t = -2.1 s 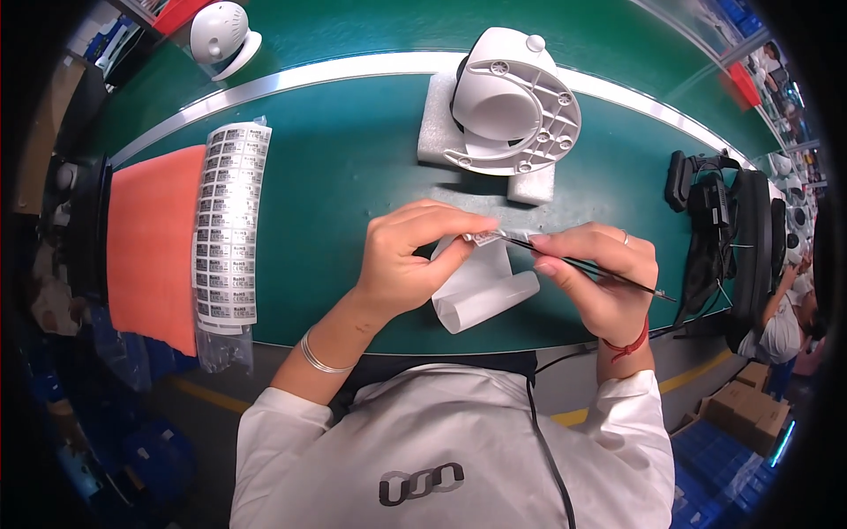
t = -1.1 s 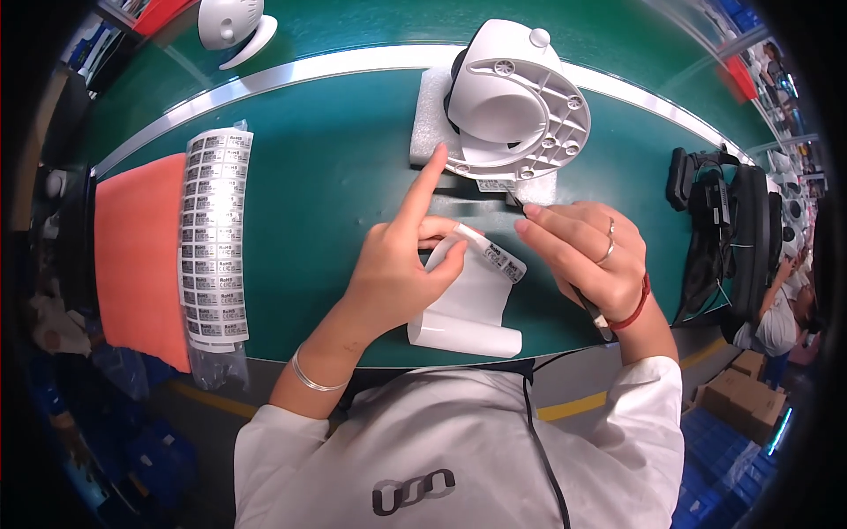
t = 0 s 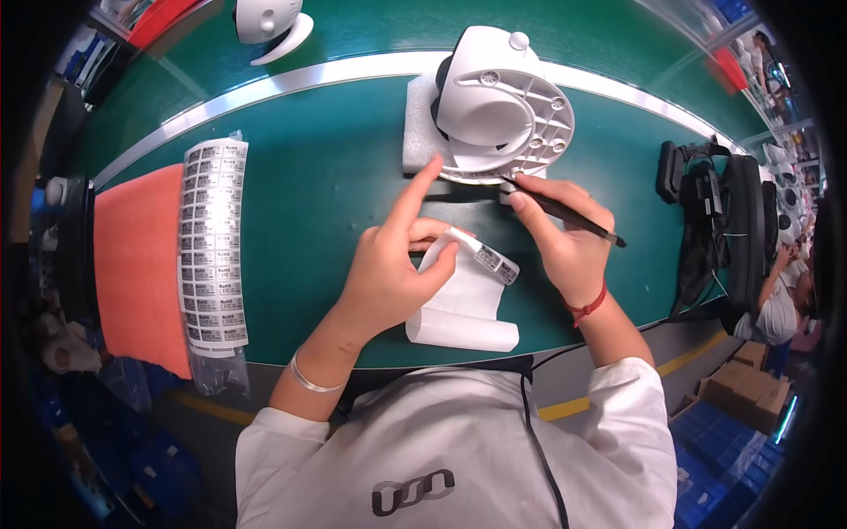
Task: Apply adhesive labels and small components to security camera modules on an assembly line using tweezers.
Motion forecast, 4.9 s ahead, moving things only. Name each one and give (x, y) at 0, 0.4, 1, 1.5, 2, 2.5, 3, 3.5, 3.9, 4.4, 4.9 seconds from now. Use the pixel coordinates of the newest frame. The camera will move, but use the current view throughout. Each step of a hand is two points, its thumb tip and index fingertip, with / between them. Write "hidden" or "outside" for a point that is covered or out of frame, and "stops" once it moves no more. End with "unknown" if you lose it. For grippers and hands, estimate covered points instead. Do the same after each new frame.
black tweezers: (564, 213) (531, 244) (548, 76) (529, 9) (539, 21) (561, 51) (640, 178) (592, 254) (573, 264) (590, 268) (552, 245)
curled white label backing sheet: (463, 294) (467, 302) (476, 297) (478, 301) (476, 301) (473, 299) (471, 272) (470, 255) (474, 270) (473, 279) (473, 242)
white security camera: (502, 103) (502, 103) (476, 105) outside outside stops
white security camera: (271, 21) (271, 21) (271, 21) (271, 21) outside (469, 41) (502, 101) stops
left hand: (455, 248)/(436, 157) (460, 255)/(450, 165) (467, 248)/(445, 160) (476, 248)/(457, 158) (476, 251)/(454, 162) (468, 250)/(445, 161) (448, 232)/(459, 194) (438, 216)/(449, 201) (445, 226)/(458, 205) (458, 233)/(468, 220) (448, 230)/(451, 154)
right hand: (519, 201)/(523, 182) (513, 211)/(507, 198) (536, 112)/(553, 86) (537, 25)/(542, 21) (394, 27)/(387, 21) (545, 66)/(555, 50) (680, 129)/(629, 141) (543, 256)/(547, 220) (513, 253)/(518, 232) (528, 244)/(534, 230) (515, 213)/(514, 198)

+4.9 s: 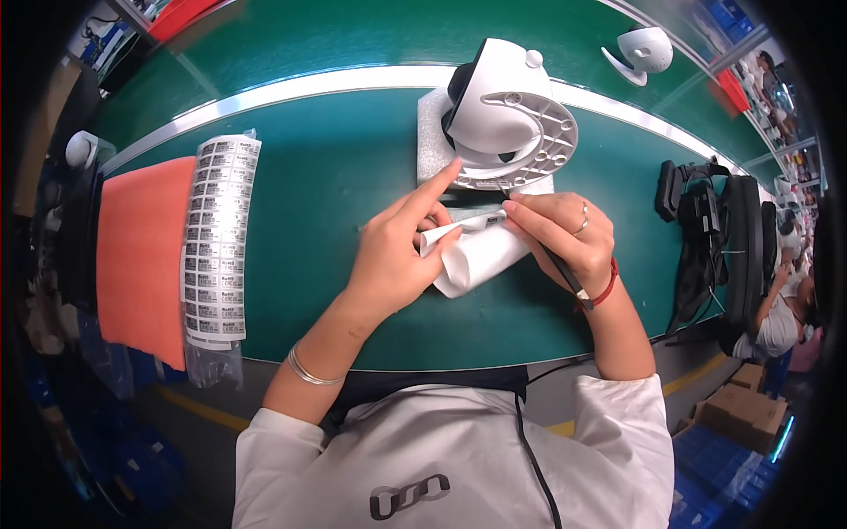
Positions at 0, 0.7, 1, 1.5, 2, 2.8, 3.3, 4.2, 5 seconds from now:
black tweezers: (551, 254) (551, 243) (555, 227) (538, 240) (543, 239) (522, 23) (527, 42) hidden hidden
curled white label backing sheet: (474, 250) (473, 248) (475, 246) (471, 249) (471, 249) (499, 227) (497, 227) (479, 275) (475, 286)
white security camera: (508, 115) (508, 115) (508, 115) (508, 115) (508, 115) (555, 4) (552, 16) (719, 86) (719, 86)
left hand: (451, 238)/(457, 164) (443, 244)/(452, 165) (446, 244)/(453, 164) (448, 246)/(454, 166) (441, 248)/(451, 164) (464, 238)/(459, 157) (460, 241)/(461, 155) (481, 226)/(482, 208) (501, 233)/(497, 199)
right hand: (516, 223)/(515, 207) (510, 217)/(507, 203) (514, 205)/(517, 194) (500, 208)/(503, 194) (527, 214)/(522, 195) (541, 38)/(554, 34) (526, 50)/(535, 47) (518, 233)/(519, 206) (526, 237)/(532, 216)

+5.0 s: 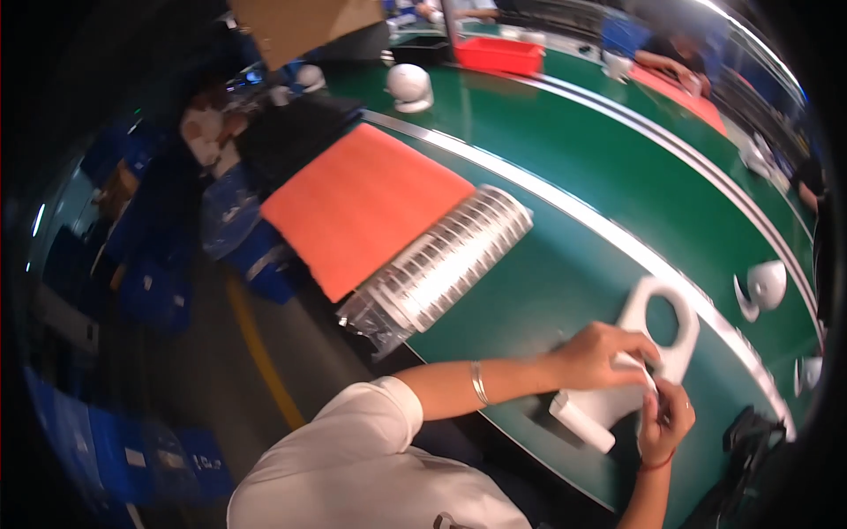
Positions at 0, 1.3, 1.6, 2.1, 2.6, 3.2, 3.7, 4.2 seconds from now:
black tweezers: hidden (660, 406) (657, 400) (659, 390) (657, 398) (653, 394) (669, 384) (675, 364)
curled white label backing sheet: (598, 407) (604, 389) (599, 387) (602, 380) (596, 385) (594, 384) (598, 378) (596, 393)
white foam holder with round hole: (658, 328) (658, 328) (658, 328) (658, 328) (658, 328) (658, 328) (658, 328) (638, 316)
left hand: (639, 379)/(650, 357) (629, 368)/(629, 352) (628, 364)/(623, 358) (628, 357)/(627, 350) (629, 366)/(628, 359) (628, 365)/(627, 361) (629, 358)/(627, 352) (634, 378)/(633, 372)
right hand: (644, 395)/(656, 382) (647, 382)/(646, 380) (641, 384)/(643, 379) (636, 378)/(644, 367) (639, 380)/(640, 385) (635, 380)/(636, 381) (657, 369)/(658, 366) (668, 355)/(679, 341)

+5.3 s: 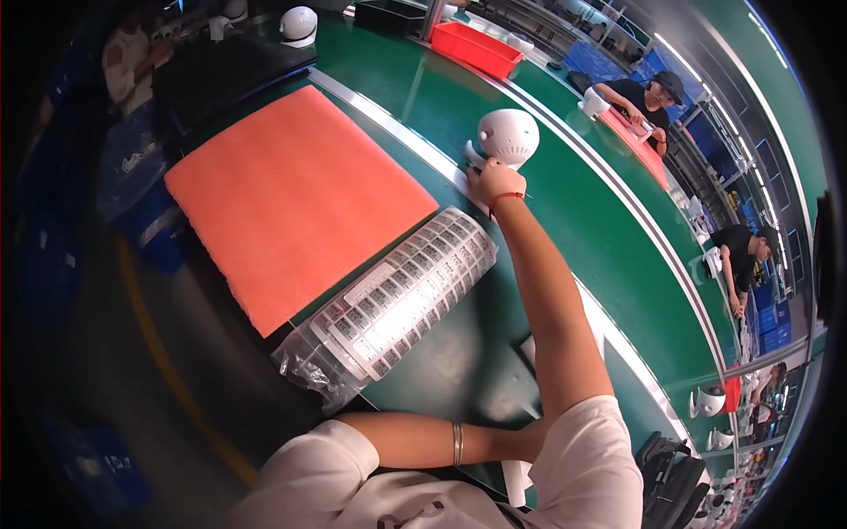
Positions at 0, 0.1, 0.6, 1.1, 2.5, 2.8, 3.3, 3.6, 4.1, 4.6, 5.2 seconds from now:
black tweezers: hidden hidden (503, 189) (643, 270) (619, 399) (626, 417) (595, 454) (597, 452) (607, 448) (600, 444) (600, 445)
curled white label backing sheet: (516, 479) (516, 478) (513, 483) (527, 469) (537, 391) (545, 392) (545, 408) (545, 411) (539, 412) (526, 398) (517, 409)
white security camera: (506, 140) (511, 145) (539, 166) (630, 258) (605, 336) stops
left hand: (572, 457)/(592, 436) (568, 457)/(588, 440) (572, 469)/(589, 443) (578, 458)/(575, 447) (568, 367)/(568, 361) (568, 368)/(570, 360) (566, 389)/(567, 380) (564, 395)/(567, 388) (556, 398)/(568, 395) (557, 385)/(561, 372) (549, 392)/(559, 380)
right hand: (470, 173)/(492, 169) (482, 182)/(500, 177) (514, 204)/(518, 202) (625, 279)/(634, 278) (597, 393)/(604, 396) (596, 411)/(605, 406) (579, 427)/(598, 424) (579, 425)/(596, 423) (591, 420)/(599, 419) (576, 421)/(592, 416) (584, 417)/(595, 411)

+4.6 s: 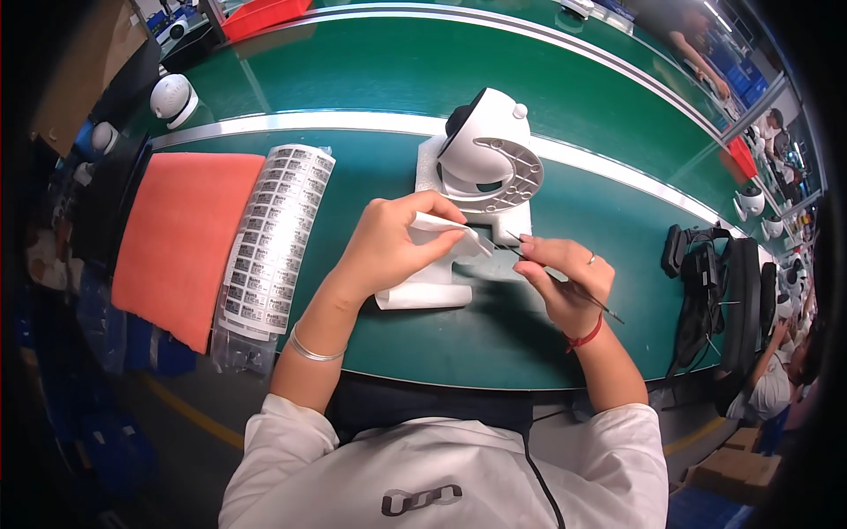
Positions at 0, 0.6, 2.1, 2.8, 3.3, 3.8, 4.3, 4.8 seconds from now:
black tweezers: (566, 280) (569, 282) (500, 260) (482, 260) (480, 260) (566, 260) (524, 142) (526, 87)
curled white label backing sheet: (429, 271) (426, 290) (409, 275) (416, 280) (419, 284) (416, 270) (411, 259) (432, 269)
white security camera: (490, 151) (490, 151) (490, 151) (490, 151) (490, 151) (490, 151) (488, 136) (552, 67)
left hand: (457, 237)/(455, 220) (455, 250)/(458, 230) (429, 239)/(438, 192) (437, 243)/(444, 197) (446, 242)/(457, 191) (444, 238)/(456, 182) (440, 220)/(444, 173) (464, 225)/(462, 197)
right hand: (514, 267)/(526, 251) (526, 256)/(526, 243) (473, 239)/(472, 224) (468, 231)/(463, 215) (464, 229)/(462, 212) (525, 217)/(514, 205) (525, 169)/(540, 150) (545, 97)/(543, 93)

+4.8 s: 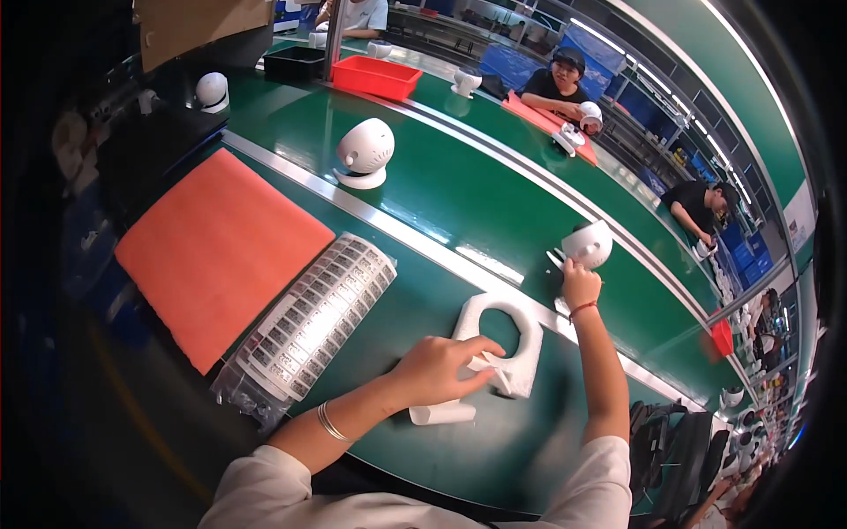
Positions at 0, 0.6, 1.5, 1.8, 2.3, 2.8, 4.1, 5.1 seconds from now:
black tweezers: (559, 259) (536, 390) outside outside outside (541, 341) (563, 301) (438, 433)
curled white label backing sheet: (453, 397) (473, 389) outside outside hidden hidden hidden hidden
white security camera: (365, 151) (365, 151) (365, 151) (365, 151) (365, 151) (365, 151) (547, 319) (515, 341)
left hand: (490, 373)/(496, 352) (496, 370)/(494, 351) (448, 312)/(453, 306) (397, 363)/(405, 352) (364, 397)/(371, 391) (381, 414)/(383, 409) (383, 411)/(384, 409) (360, 276)/(339, 234)
right hand: (570, 272)/(570, 268) (508, 391)/(505, 375) outside outside outside (535, 347)/(535, 325) (557, 322)/(568, 316) (442, 423)/(460, 426)

